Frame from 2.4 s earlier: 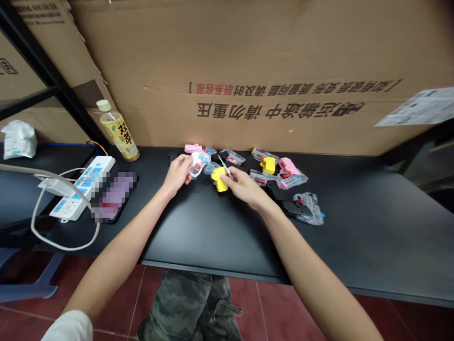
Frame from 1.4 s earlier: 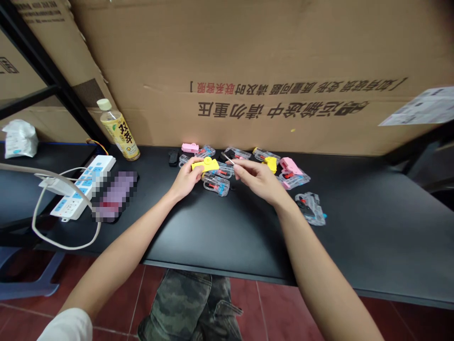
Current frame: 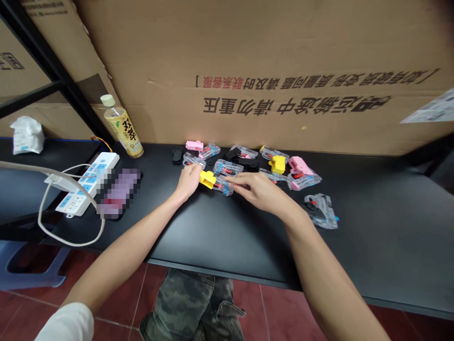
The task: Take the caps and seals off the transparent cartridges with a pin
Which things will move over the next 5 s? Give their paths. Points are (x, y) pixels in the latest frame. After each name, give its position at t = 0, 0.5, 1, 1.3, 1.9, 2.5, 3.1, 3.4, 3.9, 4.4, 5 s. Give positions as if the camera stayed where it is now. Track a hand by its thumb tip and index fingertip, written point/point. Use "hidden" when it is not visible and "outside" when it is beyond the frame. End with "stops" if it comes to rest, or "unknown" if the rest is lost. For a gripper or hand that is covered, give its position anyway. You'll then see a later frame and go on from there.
thin metal pin: (223, 179) (223, 179) (223, 179) (223, 185) (234, 167) (227, 161) (229, 172) (228, 173) (229, 174) (237, 161) (252, 153)
yellow plastic cap: (207, 179) (205, 179) (206, 181) (206, 186) (215, 167) (216, 170) (213, 170) (212, 170) (215, 172) (208, 167) (198, 174)
left hand: (200, 168)/(198, 176) (206, 168)/(198, 174) (205, 170)/(200, 176) (207, 173)/(203, 178) (210, 162)/(209, 166) (222, 176)/(220, 167) (215, 171)/(218, 164) (214, 171)/(218, 165) (215, 174)/(220, 168) (211, 169)/(212, 157) (195, 160)/(197, 165)
right hand: (228, 184)/(217, 184) (230, 185)/(218, 180) (231, 184)/(216, 181) (229, 188)/(212, 172) (238, 169)/(232, 165) (224, 172)/(221, 164) (234, 176)/(223, 169) (235, 177)/(223, 170) (232, 178)/(219, 167) (239, 169)/(231, 159) (255, 165)/(249, 156)

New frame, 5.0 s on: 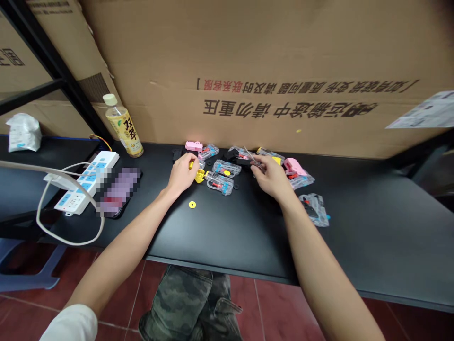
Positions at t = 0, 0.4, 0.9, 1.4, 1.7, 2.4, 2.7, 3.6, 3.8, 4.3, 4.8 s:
thin metal pin: (250, 154) (230, 170) (235, 170) (240, 170) (241, 162) (259, 144) hidden hidden hidden hidden (227, 166)
transparent cartridge: (220, 184) (220, 184) (218, 186) (209, 182) stops
transparent cartridge: (243, 153) (243, 153) (243, 153) (243, 153) (243, 153) (243, 153) (240, 151) (225, 162) (227, 168) (254, 153) (231, 156)
black plastic cap: (231, 154) (231, 154) (231, 154) (231, 154) (231, 154) (231, 154) (226, 153) (213, 164) (211, 167) (200, 161) (200, 170)
yellow ring seal: (227, 173) (226, 172) (231, 178) (240, 180) (245, 182) stops
left hand: (195, 160)/(197, 165) (192, 160)/(194, 162) (216, 187)/(213, 176) (202, 174)/(208, 172) (203, 168)/(206, 168) (203, 168)/(207, 169) (203, 167)/(207, 169) (214, 164)/(207, 166) (216, 167)/(207, 168) (204, 159)/(202, 155) (198, 155)/(204, 158)
right hand: (252, 166)/(248, 157) (229, 175)/(222, 170) (229, 177)/(227, 177) (235, 173)/(234, 167) (238, 170)/(236, 159) (249, 156)/(252, 149) (234, 159)/(238, 158) (219, 164)/(218, 167) (221, 167)/(221, 171) (246, 153)/(248, 157) (231, 167)/(223, 165)

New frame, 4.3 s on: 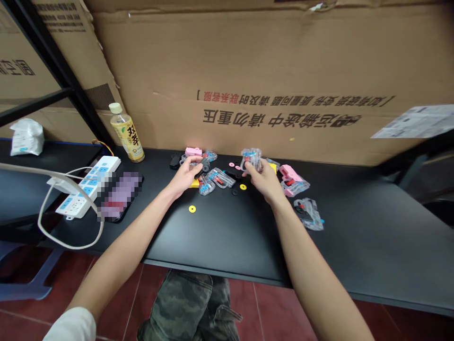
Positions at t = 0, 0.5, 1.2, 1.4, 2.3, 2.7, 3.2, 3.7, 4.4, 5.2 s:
thin metal pin: hidden (225, 171) (214, 180) (213, 180) (211, 178) (210, 178) (209, 181) (209, 180) hidden hidden
transparent cartridge: (251, 159) (229, 162) stops
black plastic cap: (201, 166) (200, 175) (203, 177) (202, 178) (202, 178) (202, 177) (203, 181) (204, 183) (203, 179) (203, 177)
left hand: (203, 164)/(202, 161) (198, 161)/(203, 163) (196, 160)/(204, 168) (195, 160)/(203, 168) (196, 161)/(204, 169) (197, 161)/(204, 168) (198, 163)/(205, 173) (199, 162)/(205, 173) (198, 163)/(203, 172) (196, 163)/(201, 170)
right hand: (244, 159)/(246, 163) (230, 172)/(222, 170) (220, 183)/(210, 177) (220, 184)/(209, 176) (218, 186)/(205, 173) (219, 187)/(205, 173) (219, 189)/(204, 176) (223, 193)/(204, 178) (220, 193)/(203, 174) (220, 196)/(203, 173)

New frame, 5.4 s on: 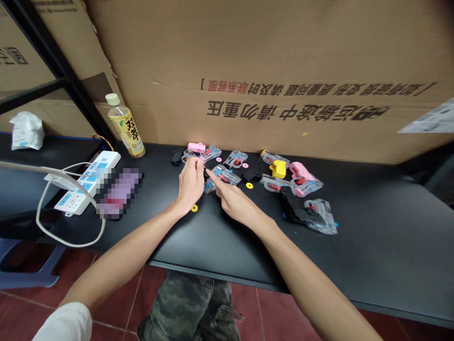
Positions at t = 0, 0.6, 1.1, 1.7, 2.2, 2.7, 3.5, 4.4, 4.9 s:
black plastic cap: (206, 175) (206, 174) (206, 172) (206, 173) (209, 174) (209, 178) (208, 178) (209, 179) (205, 165)
left hand: (201, 160)/(204, 167) (199, 159)/(206, 164) (197, 157)/(203, 162) (199, 158)/(204, 165) (203, 160)/(207, 167) (203, 162)/(210, 168) (200, 161)/(208, 167) (202, 163)/(211, 169) (211, 169)/(210, 159)
right hand: (223, 195)/(205, 170) (220, 190)/(206, 168) (223, 187)/(209, 168) (227, 188)/(210, 168) (226, 192)/(209, 169) (223, 190)/(206, 170) (226, 191)/(205, 169) (223, 186)/(206, 171) (246, 168)/(242, 158)

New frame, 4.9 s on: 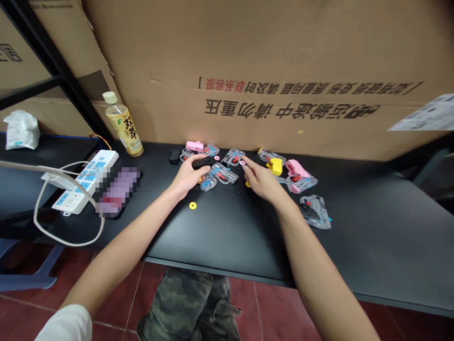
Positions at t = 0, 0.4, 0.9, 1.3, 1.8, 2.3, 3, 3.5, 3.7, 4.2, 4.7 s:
thin metal pin: (217, 171) (223, 167) (219, 179) (221, 180) (220, 183) (221, 182) (224, 190) (226, 190) (227, 190) (227, 191) (227, 194)
black plastic cap: (203, 163) (211, 172) (206, 181) (207, 181) (208, 181) (211, 188) (209, 189) (210, 191) (210, 192) (211, 192) (213, 196)
left hand: (209, 167)/(208, 157) (209, 156)/(209, 168) (204, 162)/(199, 176) (204, 164)/(197, 175) (203, 164)/(198, 177) (214, 172)/(205, 180) (217, 179)/(207, 184) (216, 180)/(206, 184) stops
right hand: (243, 166)/(239, 157) (229, 172)/(219, 164) (226, 184)/(212, 177) (228, 184)/(215, 178) (227, 187)/(213, 181) (228, 187)/(216, 181) (230, 195)/(217, 190) (233, 195)/(219, 190) (233, 195)/(219, 189) (234, 196)/(220, 190) (234, 199)/(219, 195)

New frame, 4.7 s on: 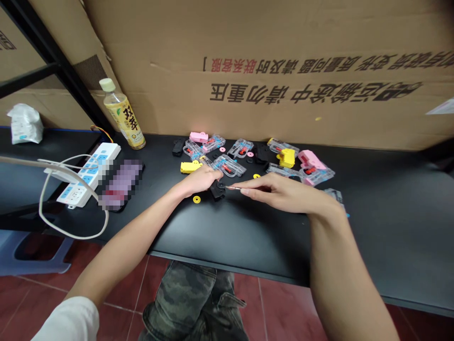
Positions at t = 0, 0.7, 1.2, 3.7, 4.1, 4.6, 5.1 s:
thin metal pin: (233, 188) (231, 189) (226, 179) hidden hidden (272, 139) (241, 159)
black plastic cap: (218, 189) (222, 190) (220, 181) (223, 165) (227, 167) (187, 142) (184, 142)
left hand: (221, 176)/(211, 179) (220, 172)/(217, 182) (212, 163)/(210, 175) (223, 164)/(220, 167) (224, 167)/(221, 170) (184, 143)/(185, 145) (179, 143)/(181, 143)
right hand: (241, 193)/(225, 189) (241, 193)/(220, 177) (246, 186)/(218, 171) (239, 174)/(225, 149) (245, 168)/(230, 153) (268, 151)/(263, 139) (239, 164)/(235, 157)

